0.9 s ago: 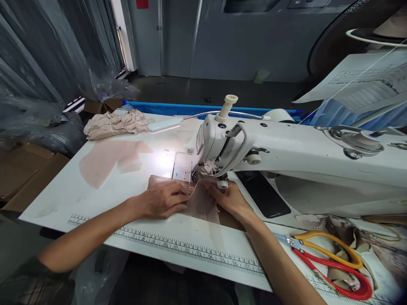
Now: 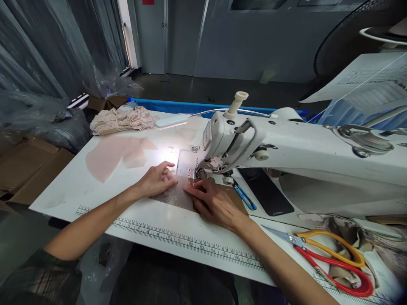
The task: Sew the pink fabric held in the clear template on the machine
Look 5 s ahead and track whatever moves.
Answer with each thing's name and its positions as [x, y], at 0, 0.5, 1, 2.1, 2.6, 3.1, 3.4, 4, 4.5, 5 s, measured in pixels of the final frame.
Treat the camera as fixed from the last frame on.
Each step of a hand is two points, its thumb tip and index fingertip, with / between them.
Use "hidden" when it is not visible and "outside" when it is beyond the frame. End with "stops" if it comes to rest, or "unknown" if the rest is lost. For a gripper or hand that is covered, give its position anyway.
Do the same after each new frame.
sheer pink fabric piece: [176, 191] [178, 189] [179, 191] [177, 190] [177, 190] [177, 190] [182, 191] [185, 180] stops
left hand: [179, 182]/[176, 168] [176, 178]/[172, 163] [176, 183]/[173, 167] [175, 216]/[177, 217] [182, 223]/[184, 223] [181, 222]/[184, 223] [187, 200]/[188, 195] [192, 183]/[194, 175] [193, 182]/[195, 176] [194, 185]/[193, 186]
right hand: [195, 195]/[186, 188] [203, 193]/[191, 186] [201, 194]/[190, 187] [201, 194]/[188, 188] [201, 195]/[188, 188] [205, 204]/[191, 200] [204, 205]/[190, 200] [204, 197]/[194, 189] stops

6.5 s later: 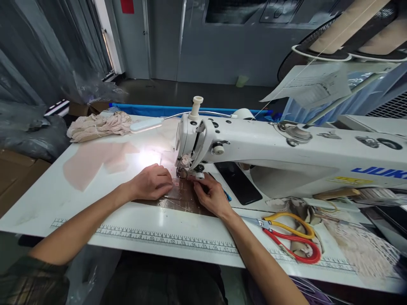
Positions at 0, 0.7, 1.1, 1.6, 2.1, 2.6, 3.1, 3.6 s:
sheer pink fabric piece: [167, 168] [167, 173] [166, 174] [166, 174] [167, 170] [167, 167] [167, 161] [168, 158]
left hand: [171, 186]/[171, 186] [170, 192]/[170, 191] [170, 188]/[171, 189] [171, 192]/[170, 195] [169, 197]/[172, 193] [168, 193]/[175, 185] [169, 190]/[174, 181] [171, 188]/[175, 175]
right hand: [195, 182]/[186, 182] [188, 187]/[181, 182] [187, 188]/[178, 180] [185, 191]/[175, 184] [183, 188]/[176, 182] [184, 191]/[175, 183] [185, 187]/[177, 179] [191, 178]/[190, 187]

